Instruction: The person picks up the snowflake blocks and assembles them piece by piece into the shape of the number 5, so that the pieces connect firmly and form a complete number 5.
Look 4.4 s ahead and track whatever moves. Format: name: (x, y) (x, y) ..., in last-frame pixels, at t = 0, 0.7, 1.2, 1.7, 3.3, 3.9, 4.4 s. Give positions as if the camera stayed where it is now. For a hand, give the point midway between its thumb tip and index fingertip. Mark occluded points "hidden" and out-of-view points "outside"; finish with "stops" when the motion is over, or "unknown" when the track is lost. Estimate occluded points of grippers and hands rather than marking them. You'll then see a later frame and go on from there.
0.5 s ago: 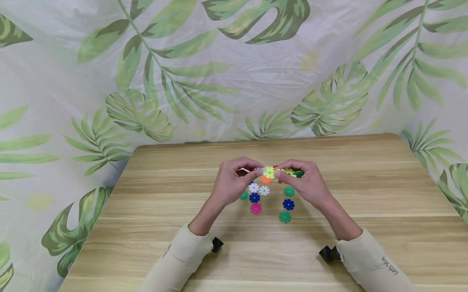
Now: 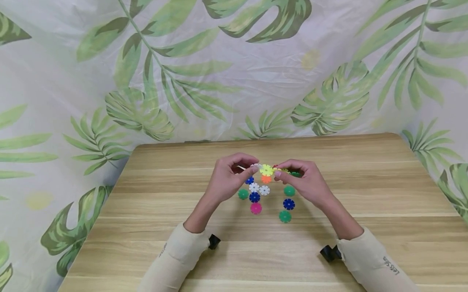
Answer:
yellow and green snowflake block assembly: (279, 172) (276, 173) (275, 185) (275, 187) hidden (280, 182) (279, 183)
white snowflake block: (257, 166) (259, 165) (266, 172) (268, 173) hidden (276, 167) (275, 168)
left hand: (250, 165) (249, 163) (255, 169) (256, 171) (219, 185) (215, 190) (216, 191)

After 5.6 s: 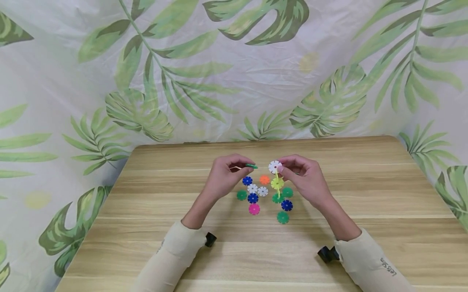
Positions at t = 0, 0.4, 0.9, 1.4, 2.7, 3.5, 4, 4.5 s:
white snowflake block: (275, 167) (274, 168) (273, 170) (272, 171) (278, 170) (279, 172) (282, 168) (286, 166)
green snowflake block: (251, 165) (259, 168) (265, 171) (266, 173) (268, 171) (268, 172) (272, 168) (274, 167)
left hand: (245, 167) (251, 168) (253, 171) (253, 172) (255, 173) (255, 173) (234, 166) (233, 184)
right hand: (269, 166) (268, 166) (266, 168) (265, 170) (264, 172) (263, 174) (266, 170) (269, 167)

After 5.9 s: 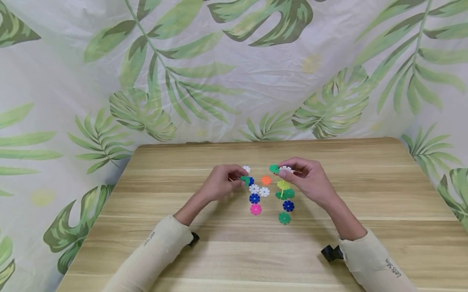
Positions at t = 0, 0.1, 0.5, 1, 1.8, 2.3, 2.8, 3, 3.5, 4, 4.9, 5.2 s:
yellow and green snowflake block assembly: (283, 186) (282, 186) (282, 186) (282, 186) (283, 186) (283, 186) (284, 187) (283, 187) (283, 186) (282, 186) (290, 188) (294, 188)
white snowflake block: (286, 170) (285, 170) (285, 169) (285, 170) (284, 170) (285, 170) (286, 171) (287, 171) (287, 171) (287, 172) (294, 169) (297, 169)
green snowflake block: (274, 169) (274, 169) (274, 170) (273, 170) (273, 171) (272, 171) (273, 172) (274, 173) (275, 173) (275, 174) (284, 172) (288, 171)
green snowflake block: (246, 179) (246, 175) (256, 167) (260, 166) (263, 167) (265, 168) (267, 169) (268, 170) (270, 170) (271, 171) (276, 171) (278, 170)
left hand: (238, 180) (240, 176) (248, 165) (252, 164) (254, 166) (254, 166) (256, 169) (257, 170) (258, 171) (259, 171) (263, 169) (263, 169)

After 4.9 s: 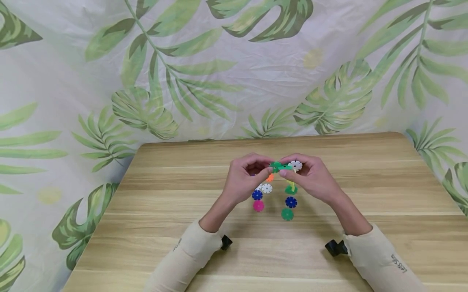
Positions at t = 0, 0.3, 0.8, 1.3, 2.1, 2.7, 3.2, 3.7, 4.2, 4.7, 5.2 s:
yellow and green snowflake block assembly: (292, 184) (295, 184) (300, 182) (302, 181) (305, 175) (308, 174) (306, 175) (302, 178) (300, 179) stops
white snowflake block: (295, 165) (298, 166) (303, 166) (305, 163) (311, 160) (313, 159) (311, 159) (307, 162) (305, 163) (302, 163) (301, 163)
green snowflake block: (286, 168) (290, 167) (292, 166) (295, 164) (301, 160) (302, 159) (301, 159) (297, 160) (295, 161) (292, 162) (291, 162)
green snowflake block: (276, 167) (279, 166) (280, 166) (282, 163) (288, 159) (290, 158) (288, 159) (286, 160) (284, 160) (282, 161) (281, 162)
green snowflake block: (287, 214) (287, 214) (287, 214) (287, 214) (287, 214) (286, 215) (283, 195) (268, 163) (271, 158) (272, 162) (274, 163)
left hand: (264, 166) (265, 166) (261, 165) (255, 170) (280, 208) (283, 215) (274, 195) (262, 165) (260, 161) (262, 165) (260, 167)
right hand: (271, 168) (272, 168) (275, 167) (277, 166) (283, 161) (284, 160) (283, 161) (281, 162) (279, 163) (276, 164) (274, 164)

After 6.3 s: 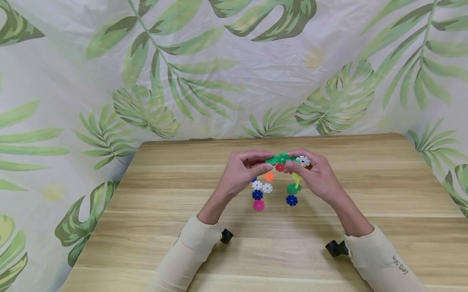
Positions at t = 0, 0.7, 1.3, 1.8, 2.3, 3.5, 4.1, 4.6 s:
yellow and green snowflake block assembly: (298, 178) (298, 179) (298, 180) (297, 180) (297, 180) (304, 185) (318, 178) (320, 177)
white snowflake block: (303, 161) (303, 162) (304, 163) (303, 163) (302, 163) (310, 165) (325, 160) (328, 159)
green snowflake block: (293, 159) (293, 160) (293, 161) (292, 161) (292, 163) (301, 168) (315, 161) (317, 160)
green snowflake block: (282, 159) (282, 161) (282, 161) (282, 161) (281, 161) (290, 164) (304, 157) (306, 156)
green snowflake block: (273, 161) (272, 163) (272, 163) (273, 164) (272, 163) (280, 166) (292, 158) (295, 158)
left hand: (264, 162) (263, 163) (263, 164) (264, 164) (264, 164) (272, 167) (277, 172) (286, 183)
right hand: (276, 161) (275, 163) (275, 163) (274, 164) (273, 165) (277, 168) (290, 162) (293, 161)

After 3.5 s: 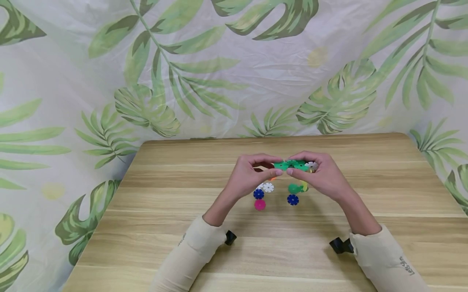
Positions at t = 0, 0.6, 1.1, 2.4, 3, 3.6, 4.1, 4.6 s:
yellow and green snowflake block assembly: (305, 185) (319, 178) (322, 177) (319, 179) (316, 179) (313, 180) stops
white snowflake block: (312, 165) (327, 159) (329, 159) (328, 163) (324, 162) (321, 163) (320, 164) (317, 166)
green snowflake block: (302, 167) (316, 161) (319, 160) (318, 159) (314, 160) (311, 162) (310, 163) (308, 165)
green snowflake block: (292, 164) (305, 156) (308, 156) (308, 156) (305, 158) (302, 159) (301, 161) (298, 162)
green snowflake block: (281, 165) (294, 158) (296, 157) (297, 155) (295, 155) (291, 158) (290, 161) (288, 163)
green snowflake block: (293, 188) (293, 188) (293, 188) (291, 188) (272, 156) (277, 157) (279, 157) (279, 160)
left hand: (273, 167) (279, 171) (287, 182) (282, 187) (265, 156) (267, 155) (269, 156) (269, 159)
right hand: (278, 168) (292, 161) (295, 160) (294, 158) (291, 160) (286, 162) (285, 164) (283, 166)

